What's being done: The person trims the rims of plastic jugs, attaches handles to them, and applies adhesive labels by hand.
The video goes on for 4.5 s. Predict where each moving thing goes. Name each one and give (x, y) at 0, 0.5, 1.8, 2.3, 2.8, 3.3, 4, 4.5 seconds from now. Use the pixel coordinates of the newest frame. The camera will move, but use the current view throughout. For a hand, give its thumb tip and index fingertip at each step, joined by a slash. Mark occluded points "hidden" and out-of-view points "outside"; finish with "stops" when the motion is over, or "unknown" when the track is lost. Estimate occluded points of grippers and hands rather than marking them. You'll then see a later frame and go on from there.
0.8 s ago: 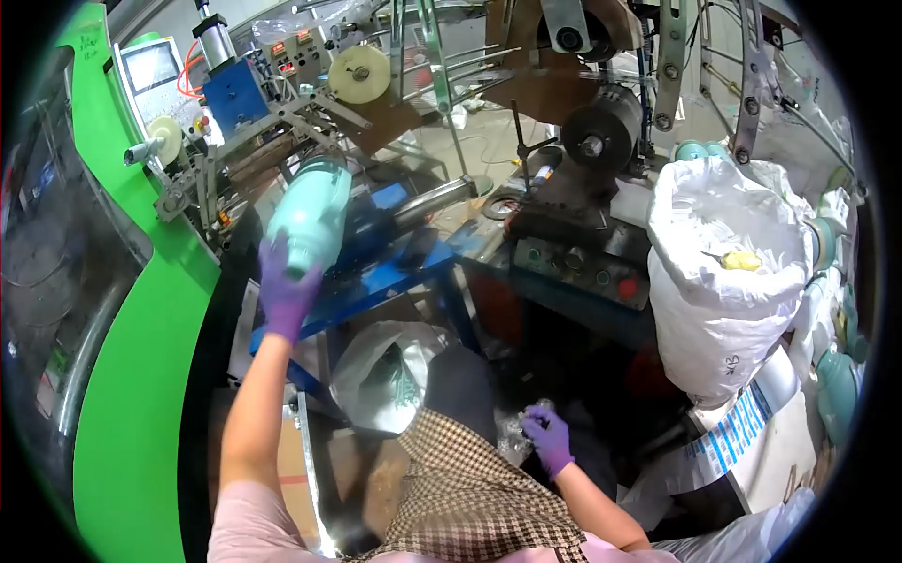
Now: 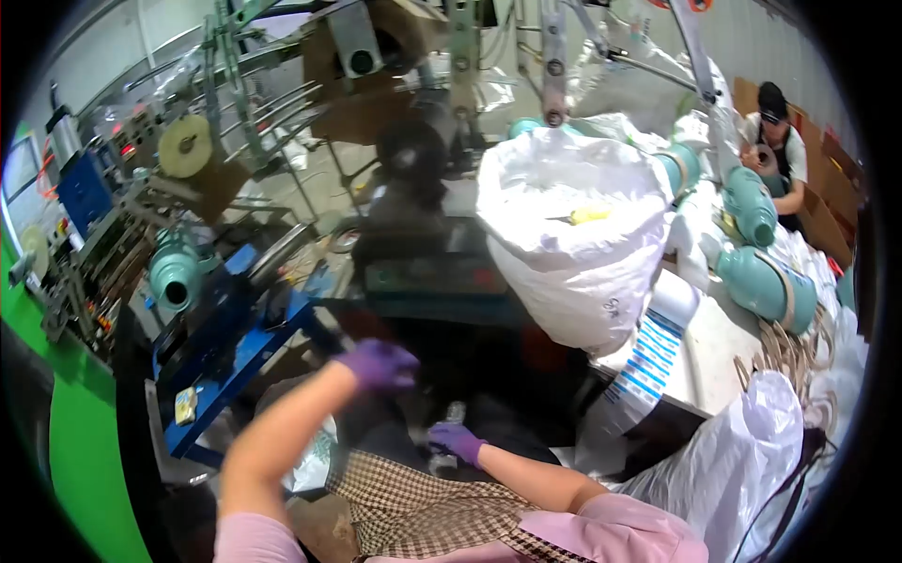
crumpled clear plastic film: (448, 436) hidden hidden hidden (455, 433) (479, 415) stops
left hand: (408, 386)/(415, 363) (491, 408)/(493, 400) (479, 432)/(484, 418) (479, 432)/(490, 414) (488, 318)/(478, 344) (407, 316)/(414, 347) (511, 403)/(531, 404) (410, 341)/(447, 295)
right hand: (427, 438)/(423, 438) (440, 452)/(440, 451) (435, 450)/(435, 447) (440, 449)/(440, 446) (462, 417)/(465, 412) (599, 359)/(574, 327) (498, 404)/(487, 400) (627, 362)/(602, 332)

